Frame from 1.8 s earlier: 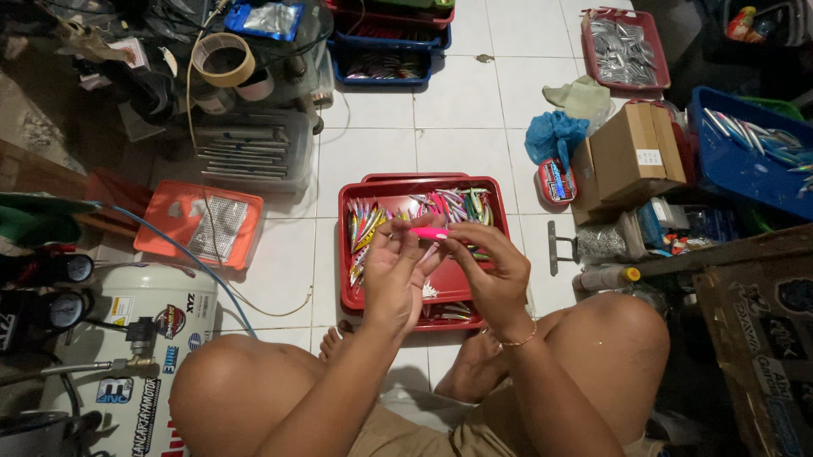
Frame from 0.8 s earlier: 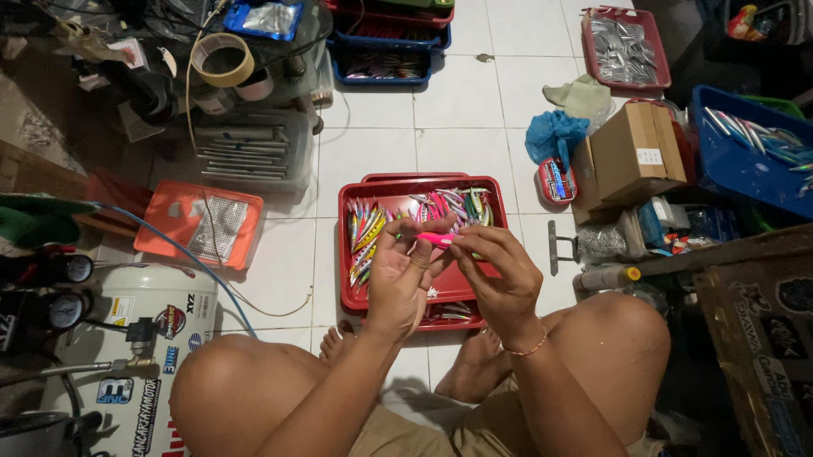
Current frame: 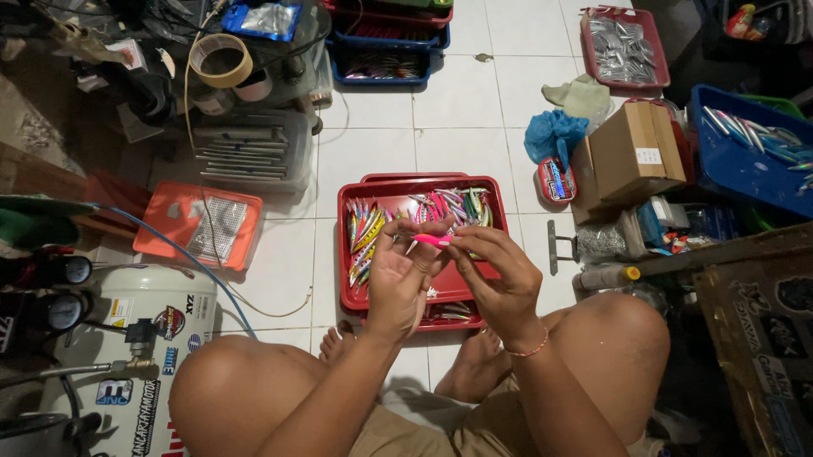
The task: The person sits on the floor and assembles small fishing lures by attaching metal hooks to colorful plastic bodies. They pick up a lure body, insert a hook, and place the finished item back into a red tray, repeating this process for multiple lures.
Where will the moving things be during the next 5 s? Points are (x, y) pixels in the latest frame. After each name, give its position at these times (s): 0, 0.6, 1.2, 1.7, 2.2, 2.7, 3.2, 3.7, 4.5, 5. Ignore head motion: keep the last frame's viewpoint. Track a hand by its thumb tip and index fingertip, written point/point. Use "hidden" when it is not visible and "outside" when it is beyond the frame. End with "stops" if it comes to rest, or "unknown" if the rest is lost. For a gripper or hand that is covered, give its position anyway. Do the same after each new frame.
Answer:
green and silver lure with white belly: hidden hidden hidden hidden (465, 256) (452, 244) (462, 229) (412, 214) (411, 223) (396, 220)
left hand: (431, 242)/(416, 227) (445, 250)/(418, 232) (424, 231)/(433, 220) (364, 236)/(362, 232) (348, 272)/(348, 276) (375, 242)/(376, 237) (444, 242)/(450, 253) (408, 212)/(423, 218) (396, 211)/(402, 200) (383, 210)/(361, 183)
right hand: (452, 249)/(452, 242) (448, 257)/(454, 234) (464, 236)/(460, 236) (485, 213)/(480, 218) (473, 268)/(477, 254) (461, 253)/(453, 242) (477, 222)/(471, 209) (439, 252)/(438, 246) (432, 297)/(429, 295) (421, 274)/(419, 267)

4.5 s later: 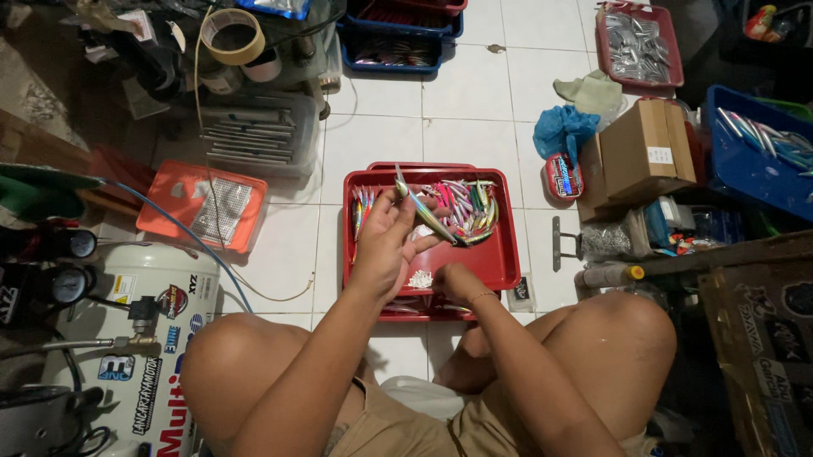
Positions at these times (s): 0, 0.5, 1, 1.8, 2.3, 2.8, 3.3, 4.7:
green and silver lure with white belly: (426, 213) (410, 210) (427, 259) (436, 259) (435, 257) (428, 251) (433, 251) (422, 209)
left hand: (411, 200)/(416, 190) (399, 199)/(376, 170) (446, 228)/(443, 229) (449, 221)/(452, 223) (447, 219)/(449, 223) (450, 229)/(445, 223) (447, 220)/(444, 215) (447, 219)/(445, 210)
right hand: (437, 289)/(434, 287) (428, 265)/(426, 258) (451, 236)/(452, 222) (452, 232)/(457, 210) (452, 233)/(449, 222) (457, 232)/(458, 222) (468, 229)/(472, 223) (543, 259)/(551, 246)

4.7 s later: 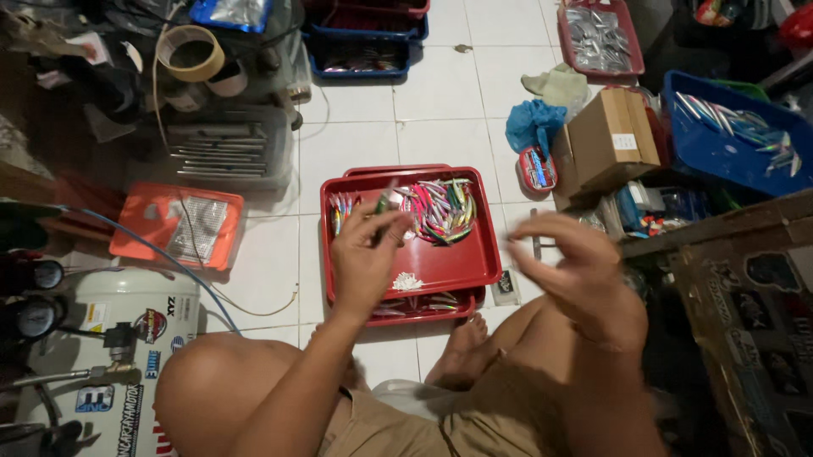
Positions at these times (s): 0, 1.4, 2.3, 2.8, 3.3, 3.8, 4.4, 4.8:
green and silver lure with white belly: (382, 211) (392, 219) (393, 227) (404, 232) (424, 207) (361, 223) hidden hidden
left hand: (408, 218)/(405, 210) (393, 222)/(382, 210) (409, 233)/(385, 222) (425, 239)/(400, 229) (389, 217)/(395, 202) (350, 231)/(348, 231) (341, 274)/(342, 277) (338, 278)/(346, 282)
right hand: (502, 250)/(507, 236) (423, 228)/(418, 219) (426, 231)/(419, 222) (429, 238)/(442, 233) (454, 212)/(457, 203) (454, 210)/(451, 216) (454, 258)/(455, 232) (466, 256)/(464, 247)

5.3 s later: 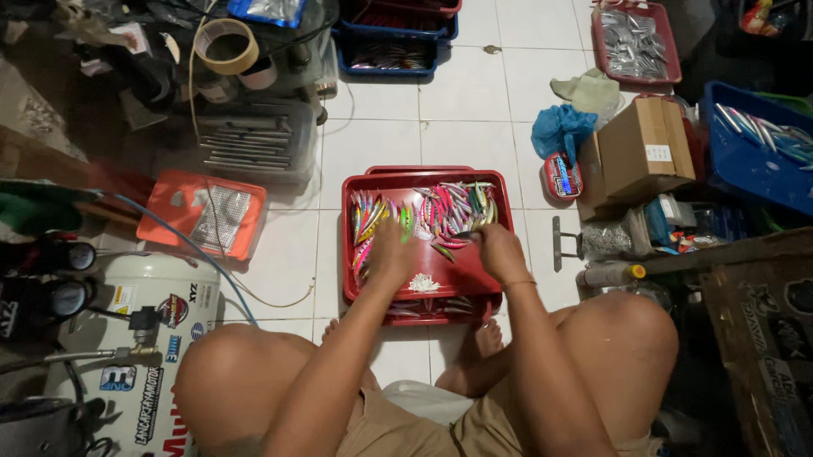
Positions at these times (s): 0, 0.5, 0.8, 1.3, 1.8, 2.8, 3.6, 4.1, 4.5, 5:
green and blue lure with white belly: (467, 236) (446, 238) (444, 232) (406, 224) (413, 225) (424, 273) (431, 269) (419, 240) (417, 240) (403, 243)
left hand: (418, 239)/(403, 231) (439, 252)/(446, 252) (424, 240)/(420, 222) (408, 214)/(420, 208) (398, 214)/(397, 196) (443, 239)/(443, 238) (441, 228)/(446, 228) (443, 242)/(443, 237) (444, 237)/(443, 234) (410, 214)/(415, 209)
right hand: (475, 242)/(472, 239) (468, 224)/(468, 212) (470, 203)/(469, 195) (430, 271)/(426, 270) (423, 276)/(422, 273) (448, 239)/(447, 226) (447, 238)/(445, 227) (457, 237)/(457, 228) (455, 241)/(459, 234) (602, 276)/(606, 274)

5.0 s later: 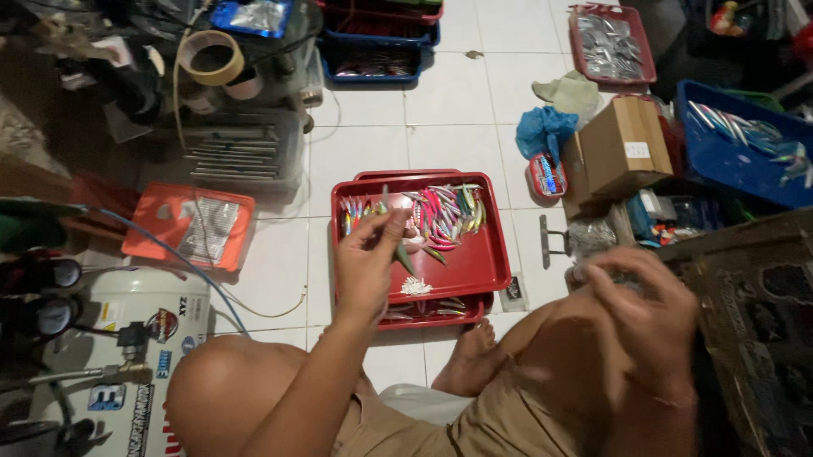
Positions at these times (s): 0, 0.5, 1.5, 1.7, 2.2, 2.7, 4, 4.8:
green and blue lure with white belly: (396, 244) (402, 244) (416, 233) (421, 249) (423, 228) (423, 231) (430, 230) (388, 195)
left hand: (403, 214)/(407, 210) (406, 213)/(412, 211) (441, 244)/(441, 236) (432, 239)/(437, 229) (421, 228)/(409, 219) (425, 230)/(416, 219) (449, 242)/(426, 225) (369, 218)/(366, 217)
right hand: (590, 268)/(594, 266) (659, 351)/(659, 342) (456, 241)/(452, 233) (458, 241)/(455, 231) (453, 234)/(448, 224) (451, 239)/(445, 231) (457, 236)/(466, 228) (474, 214)/(468, 222)

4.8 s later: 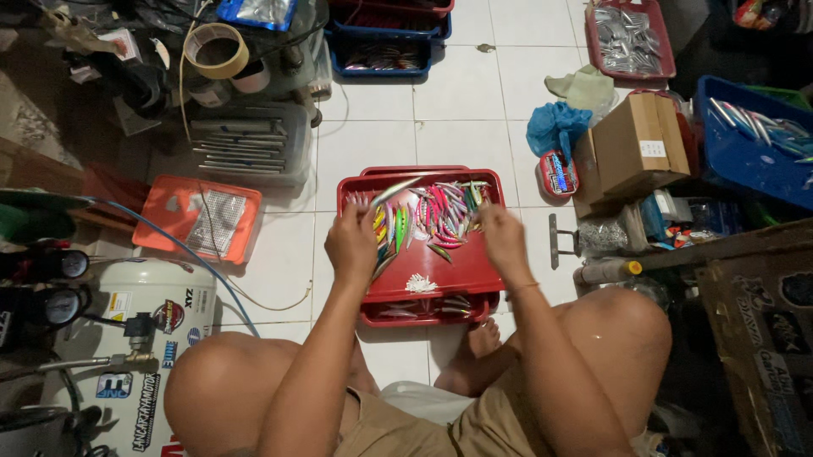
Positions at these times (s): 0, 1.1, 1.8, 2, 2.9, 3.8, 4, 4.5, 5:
small green and white lure: (440, 251) (438, 246) (445, 250) (446, 230) (425, 231) (393, 226) (392, 225) (386, 224) (389, 254)
left hand: (372, 216)/(369, 215) (354, 272)/(355, 277) (390, 246)/(374, 230) (406, 228)/(402, 214) (435, 239)/(443, 212) (408, 218)/(410, 198) (407, 217)/(411, 199) (400, 213)/(400, 194) (415, 227)/(417, 229)
right hand: (479, 213)/(473, 222) (447, 258)/(448, 239) (454, 253)/(459, 251) (449, 232)/(449, 228) (457, 219)/(458, 203) (427, 295)/(432, 293) (429, 294)/(430, 289) (426, 287)/(421, 282) (432, 231)/(429, 219)

